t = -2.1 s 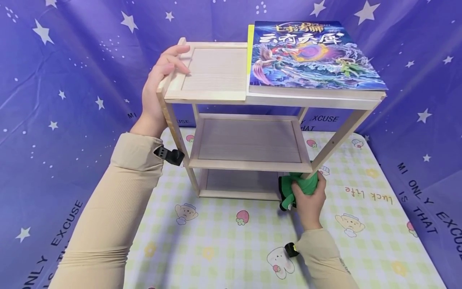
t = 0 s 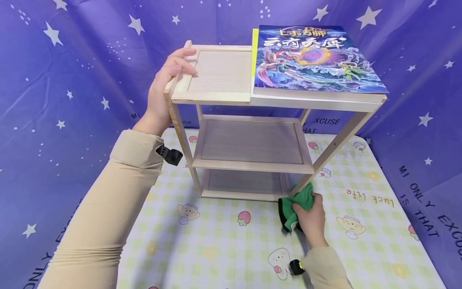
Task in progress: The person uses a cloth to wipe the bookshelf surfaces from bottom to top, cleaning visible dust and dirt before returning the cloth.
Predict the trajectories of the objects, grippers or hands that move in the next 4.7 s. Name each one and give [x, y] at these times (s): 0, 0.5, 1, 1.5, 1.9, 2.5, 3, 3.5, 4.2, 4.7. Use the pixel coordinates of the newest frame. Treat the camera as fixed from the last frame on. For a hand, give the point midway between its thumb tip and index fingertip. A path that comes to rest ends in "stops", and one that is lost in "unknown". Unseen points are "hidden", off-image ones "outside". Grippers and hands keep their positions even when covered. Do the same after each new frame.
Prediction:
green cloth with black trim: [295, 206] [298, 212] [295, 214] [268, 209] [258, 179] [224, 139] [195, 140] [188, 141] [192, 150] [196, 158]
left hand: [191, 71] [195, 67] [194, 61] [190, 56] stops
right hand: [311, 199] [314, 206] [307, 205] [274, 199] [264, 171] [232, 121] [200, 110] [189, 109] [192, 133] [193, 144]

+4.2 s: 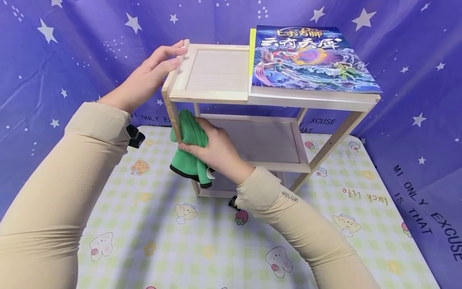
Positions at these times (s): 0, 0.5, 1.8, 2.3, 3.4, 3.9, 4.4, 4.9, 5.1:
green cloth with black trim: [190, 149] [193, 157] [194, 138] [192, 129] [171, 138] [165, 137] [172, 144] [175, 155] [176, 156]
right hand: [189, 132] [190, 143] [189, 123] [192, 104] [184, 103] [181, 112] [186, 134] [189, 146] [190, 148]

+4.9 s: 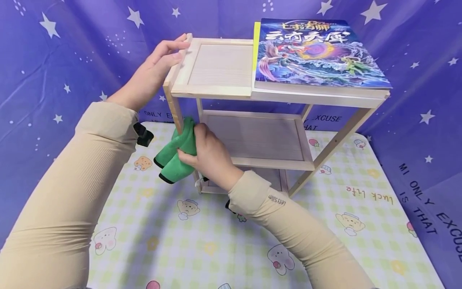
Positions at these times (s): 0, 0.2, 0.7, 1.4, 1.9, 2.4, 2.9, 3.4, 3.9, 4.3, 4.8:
green cloth with black trim: [178, 151] [178, 153] [183, 156] [189, 163] [194, 184] [199, 188] [193, 181] [189, 179] [189, 180] [191, 184] [195, 187]
right hand: [192, 142] [192, 145] [196, 152] [200, 161] [208, 182] [215, 183] [205, 172] [197, 165] [196, 163] [199, 168] [200, 171]

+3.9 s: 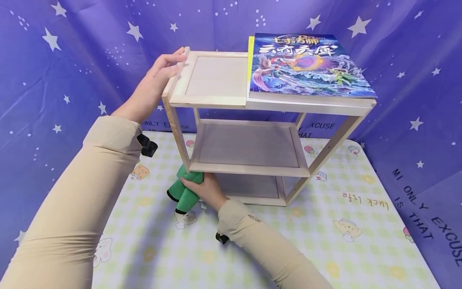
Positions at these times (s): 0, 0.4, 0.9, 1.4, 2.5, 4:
green cloth with black trim: [186, 188] [188, 192] [193, 195] [197, 195] [198, 193] [191, 191]
right hand: [193, 170] [196, 176] [197, 178] [202, 180] [204, 184] [198, 174]

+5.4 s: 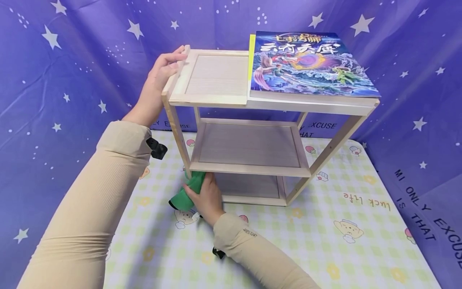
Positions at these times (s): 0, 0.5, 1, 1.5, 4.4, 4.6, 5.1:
green cloth with black trim: [188, 193] [190, 197] [199, 196] stops
right hand: [200, 176] [201, 186] [205, 183] [205, 177] [199, 179] [201, 177] [208, 182]

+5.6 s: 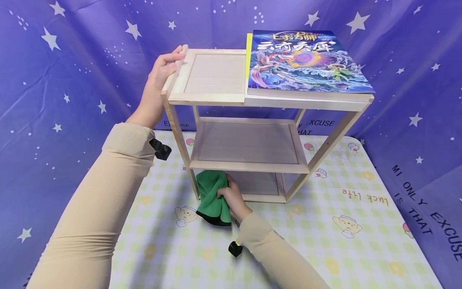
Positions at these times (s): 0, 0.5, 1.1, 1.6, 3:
green cloth with black trim: [212, 197] [218, 203] [232, 206] [246, 206] hidden
right hand: [224, 184] [232, 183] [249, 187] [256, 193] unknown

